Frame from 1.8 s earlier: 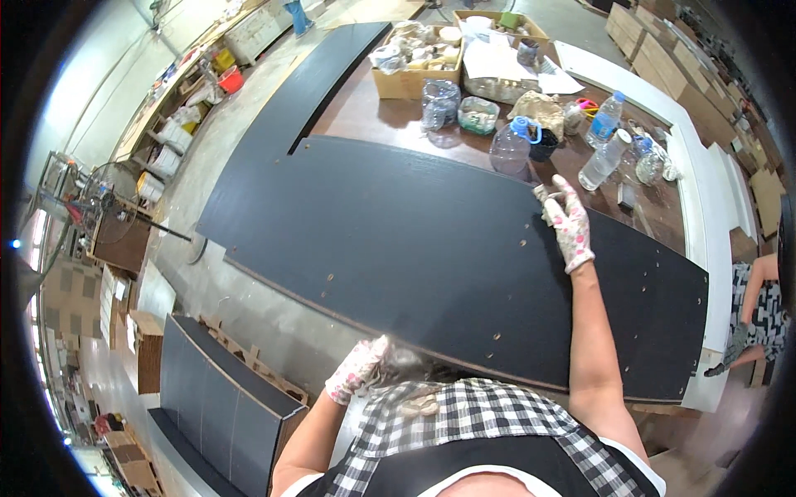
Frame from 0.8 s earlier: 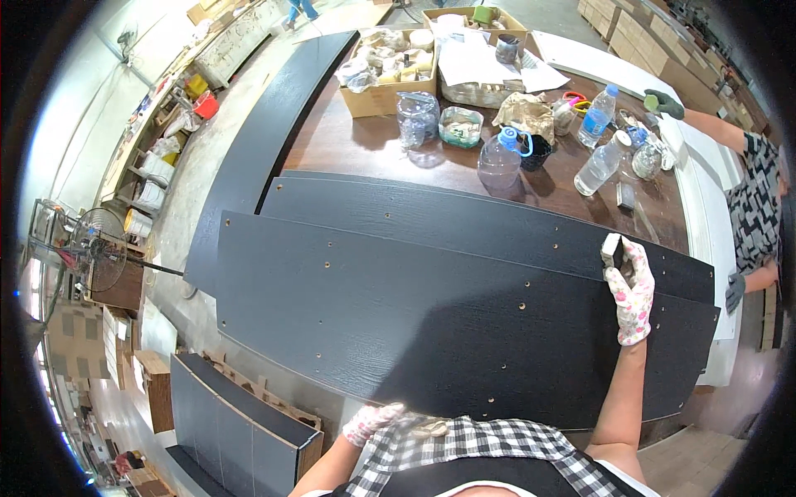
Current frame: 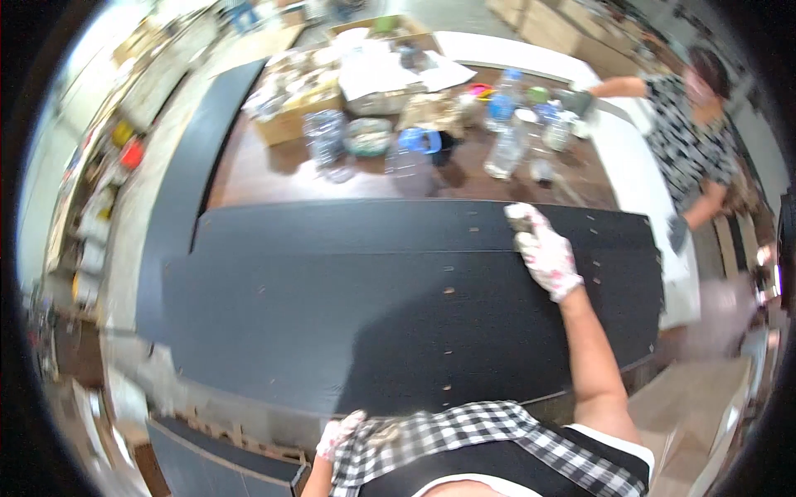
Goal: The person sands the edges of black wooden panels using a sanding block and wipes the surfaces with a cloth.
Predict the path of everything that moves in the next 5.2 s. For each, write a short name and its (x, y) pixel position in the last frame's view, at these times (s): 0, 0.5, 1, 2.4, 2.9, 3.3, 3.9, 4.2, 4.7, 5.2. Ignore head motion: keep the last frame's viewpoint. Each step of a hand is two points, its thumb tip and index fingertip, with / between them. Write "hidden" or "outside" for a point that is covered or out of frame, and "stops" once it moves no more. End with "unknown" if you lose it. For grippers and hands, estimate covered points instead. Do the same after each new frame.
black wooden panel: (417, 327) (479, 295) (552, 187) (477, 316) (450, 315) (419, 315) (426, 317) (436, 317) (538, 308) (586, 302)
black sanding block: (519, 217) (508, 193) (616, 18) (584, 359) (594, 324) (597, 327) (608, 330) (605, 328) (631, 340) (623, 346)
stained grey cloth: (362, 417) (350, 406) (391, 319) (362, 410) (320, 310) (241, 228) (260, 227) (484, 214) (566, 222) (600, 235)
left hand: (358, 423)/(360, 418) (394, 371)/(394, 364) (440, 279)/(434, 262) (338, 379)/(359, 384) (333, 327)/(324, 292) (264, 247)/(262, 227) (285, 248)/(283, 223) (493, 261)/(503, 231) (564, 265)/(581, 239) (592, 276)/(609, 254)
right hand: (518, 234)/(516, 207) (512, 204)/(532, 165) (598, 51)/(647, 5) (580, 377)/(607, 345) (591, 335)/(604, 313) (594, 335)/(604, 317) (607, 336)/(621, 321) (602, 336)/(616, 321) (628, 348)/(641, 335) (626, 359)/(629, 338)

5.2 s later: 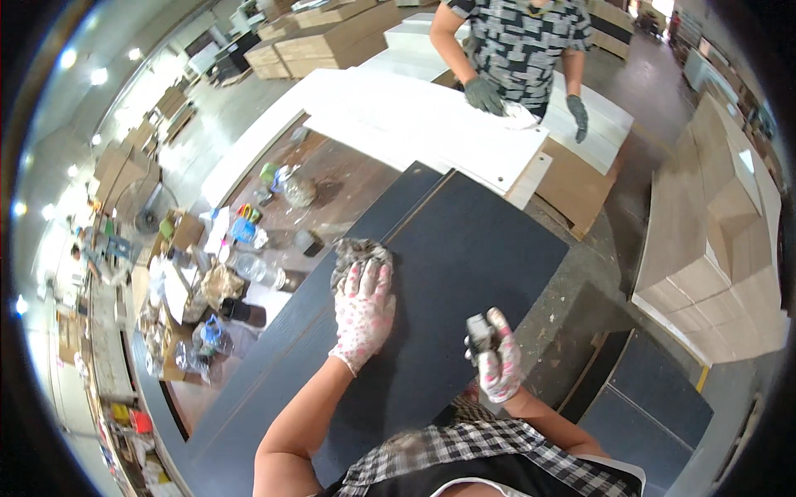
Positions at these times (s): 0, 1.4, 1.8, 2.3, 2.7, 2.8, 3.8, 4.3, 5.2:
black sanding block: (480, 333) (550, 275) (571, 247) (561, 258) (566, 254) (531, 299) (532, 305) (569, 252) (497, 355)
stained grey cloth: (361, 258) (409, 355) (403, 353) (396, 352) (400, 352) (397, 354) (407, 349) (411, 348) (355, 354)
left hand: (395, 294)/(389, 260) (411, 410)/(429, 388) (402, 407)/(418, 386) (396, 404)/(402, 374) (399, 400)/(403, 368) (398, 401)/(404, 369) (405, 394)/(416, 366) (409, 394)/(421, 363) (365, 390)/(366, 361)
right hand: (486, 351)/(491, 309) (549, 286)/(563, 260) (568, 253)/(574, 234) (553, 275)/(569, 249) (552, 271)/(568, 247) (533, 298)/(549, 275) (526, 320)/(538, 297) (553, 264)/(566, 250) (488, 369)/(501, 350)

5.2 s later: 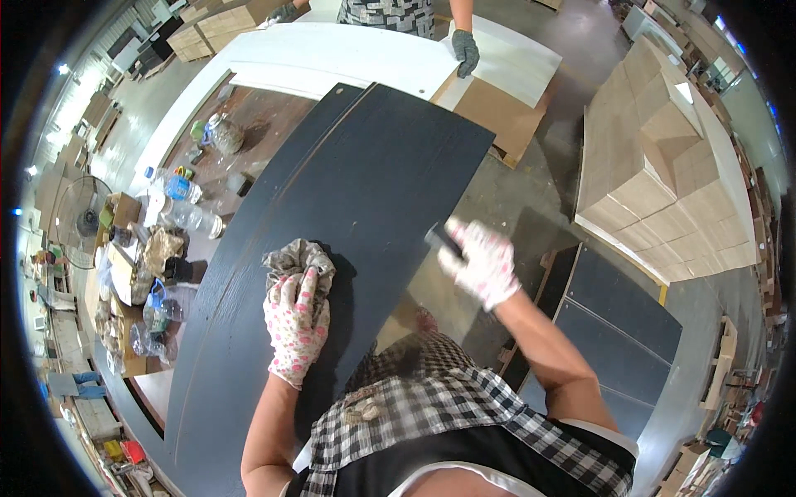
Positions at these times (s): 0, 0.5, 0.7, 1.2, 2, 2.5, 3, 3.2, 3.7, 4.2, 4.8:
black sanding block: (443, 241) (449, 246) (372, 340) (323, 413) (304, 442) (279, 493) (276, 492) (278, 492) outside outside outside
stained grey cloth: (298, 266) (242, 322) (226, 344) (215, 365) (206, 413) (207, 446) (216, 486) outside outside outside outside
left hand: (316, 307)/(310, 269) (263, 357)/(249, 329) (251, 369)/(235, 344) (237, 389)/(219, 368) (232, 431)/(213, 414) (229, 462)/(211, 450) (220, 489)/(214, 483) outside outside outside outside
right hand: (437, 256)/(446, 236) (428, 263)/(447, 252) (376, 349)/(390, 338) (333, 421)/(329, 398) (310, 451)/(306, 431) (288, 494)/(275, 481) outside/(271, 485) outside/(268, 487) outside outside outside

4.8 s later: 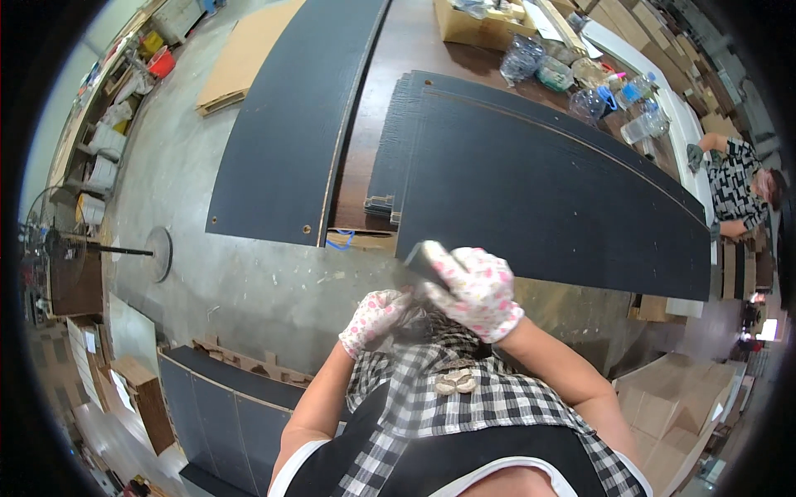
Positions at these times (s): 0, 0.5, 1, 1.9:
black sanding block: (423, 263) (518, 286) (529, 289) (636, 290)
stained grey cloth: (410, 321) (430, 311) (503, 332) (589, 189)
left hand: (409, 297)/(409, 307) (431, 297)/(426, 300) (497, 322)/(494, 323) (570, 215)/(594, 192)
right hand: (426, 285)/(424, 248) (512, 297)/(524, 271) (535, 294)/(554, 274) (634, 293)/(648, 288)

